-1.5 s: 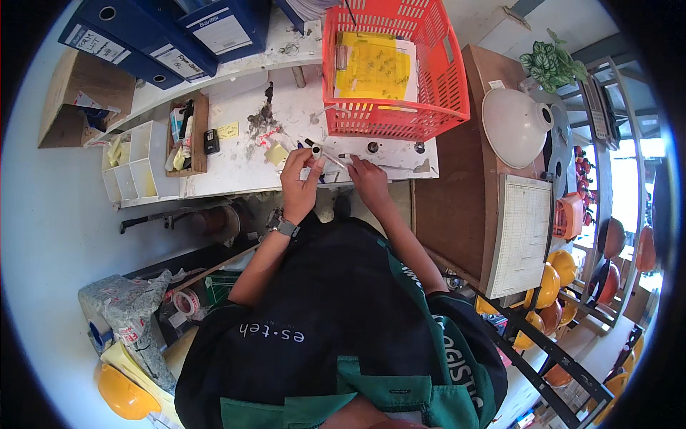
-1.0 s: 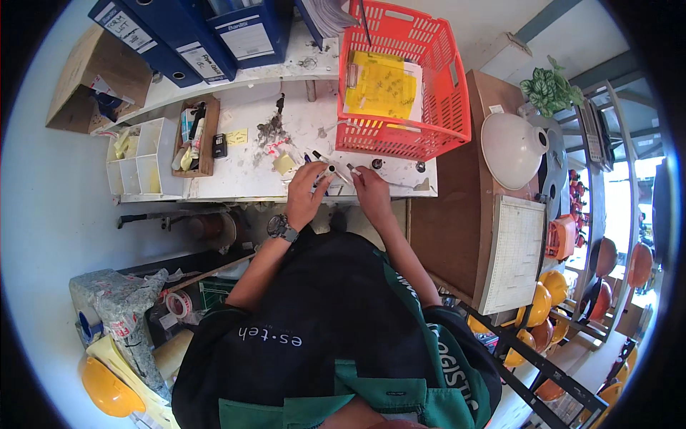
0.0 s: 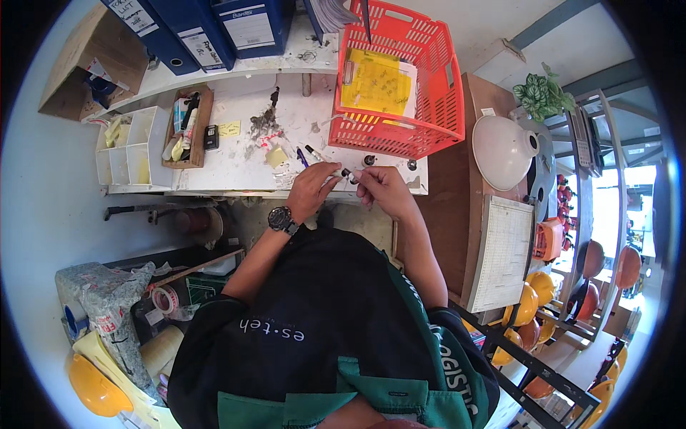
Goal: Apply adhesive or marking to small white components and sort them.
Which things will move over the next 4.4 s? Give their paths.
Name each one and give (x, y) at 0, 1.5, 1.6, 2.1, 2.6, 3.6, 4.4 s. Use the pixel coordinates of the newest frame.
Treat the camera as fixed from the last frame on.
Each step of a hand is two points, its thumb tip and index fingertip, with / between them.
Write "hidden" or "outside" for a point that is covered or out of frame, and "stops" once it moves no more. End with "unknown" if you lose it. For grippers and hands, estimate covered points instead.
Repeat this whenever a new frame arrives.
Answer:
white marker pen: (339, 173) (352, 170) (352, 170) (362, 157) (357, 166) (361, 167) (321, 174)
left hand: (336, 180)/(339, 165) (345, 162)/(342, 144) (336, 158)/(338, 142) (275, 162)/(294, 154) (291, 169)/(310, 172) (315, 174)/(328, 190) (320, 179)/(317, 166)
right hand: (356, 172)/(357, 188) (351, 176)/(356, 169) (349, 175)/(354, 168) (358, 161)/(363, 149) (356, 171)/(356, 163) (353, 169)/(356, 162) (331, 165)/(339, 180)

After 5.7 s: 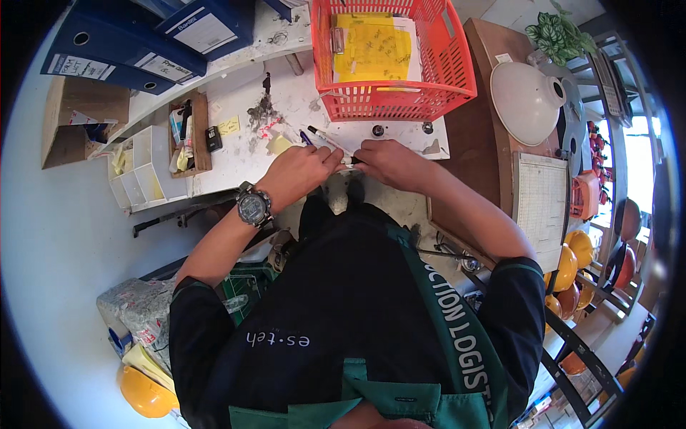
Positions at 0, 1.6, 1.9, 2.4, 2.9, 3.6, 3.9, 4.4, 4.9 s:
white marker pen: (345, 160) (336, 142) (344, 144) (347, 146) (345, 149) (341, 151) (341, 150) (344, 150) (346, 150)
small dark ink bottle with nozzle: (378, 131) (381, 132) (388, 131) (409, 136) (409, 133) (406, 124) (403, 121) (409, 123) (413, 127)
left hand: (337, 170)/(336, 155) (342, 148)/(338, 143) (344, 150)/(349, 147) (346, 156)/(355, 145) (343, 163)/(356, 146) (342, 160)/(357, 144) (343, 160)/(356, 141) (350, 160)/(357, 142) (353, 162)/(356, 142)
right hand: (360, 169)/(363, 164) (374, 137)/(385, 124) (380, 139)/(387, 128) (385, 142)/(392, 114) (390, 147)/(386, 122) (385, 137)/(381, 114) (384, 135)/(380, 112) (391, 134)/(384, 114) (398, 135)/(387, 116)

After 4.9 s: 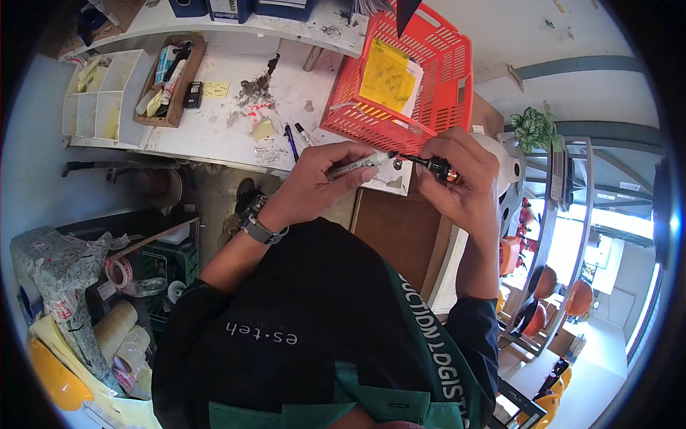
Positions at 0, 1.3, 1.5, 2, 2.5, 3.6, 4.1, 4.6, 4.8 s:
white marker pen: (363, 163) (361, 167) (362, 167) (370, 168) (370, 168) (363, 169) (364, 169) (356, 163) (338, 157)
small dark ink bottle with nozzle: (438, 168) (433, 168) (435, 168) (434, 170) (433, 169) (433, 171) (433, 171) (418, 158) (385, 161)
left hand: (371, 176)/(371, 159) (372, 178)/(371, 161) (370, 178)/(373, 161) (365, 172)/(371, 164) (365, 172)/(371, 166) (370, 178)/(368, 162) (371, 179)/(369, 162) (362, 172)/(360, 154) (345, 165)/(343, 150)
right hand: (429, 171)/(430, 154) (425, 172)/(426, 153) (422, 172)/(427, 155) (426, 173)/(428, 156) (420, 174)/(424, 156) (419, 175)/(426, 157) (421, 176)/(426, 158) (393, 170)/(405, 147) (370, 163)/(390, 139)

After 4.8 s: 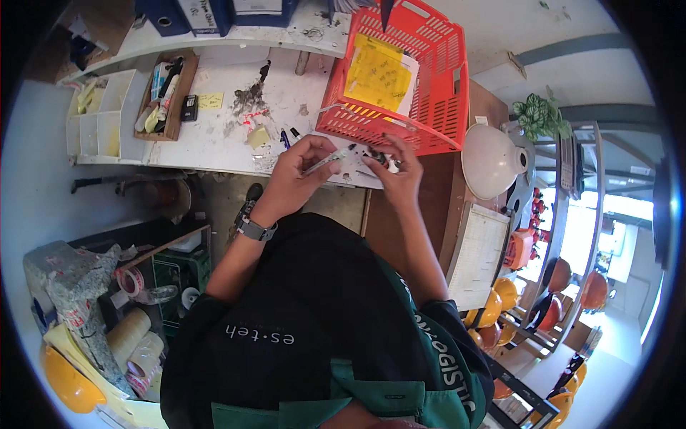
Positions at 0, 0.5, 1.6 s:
white marker pen: (329, 160) (312, 158) (324, 170)
small dark ink bottle with nozzle: (382, 160) (344, 155) (355, 158)
left hand: (336, 167)/(334, 152) (315, 166)/(312, 154) (329, 175)/(327, 162)
right hand: (366, 163)/(385, 137) (333, 156)/(355, 137) (363, 172)/(363, 160)

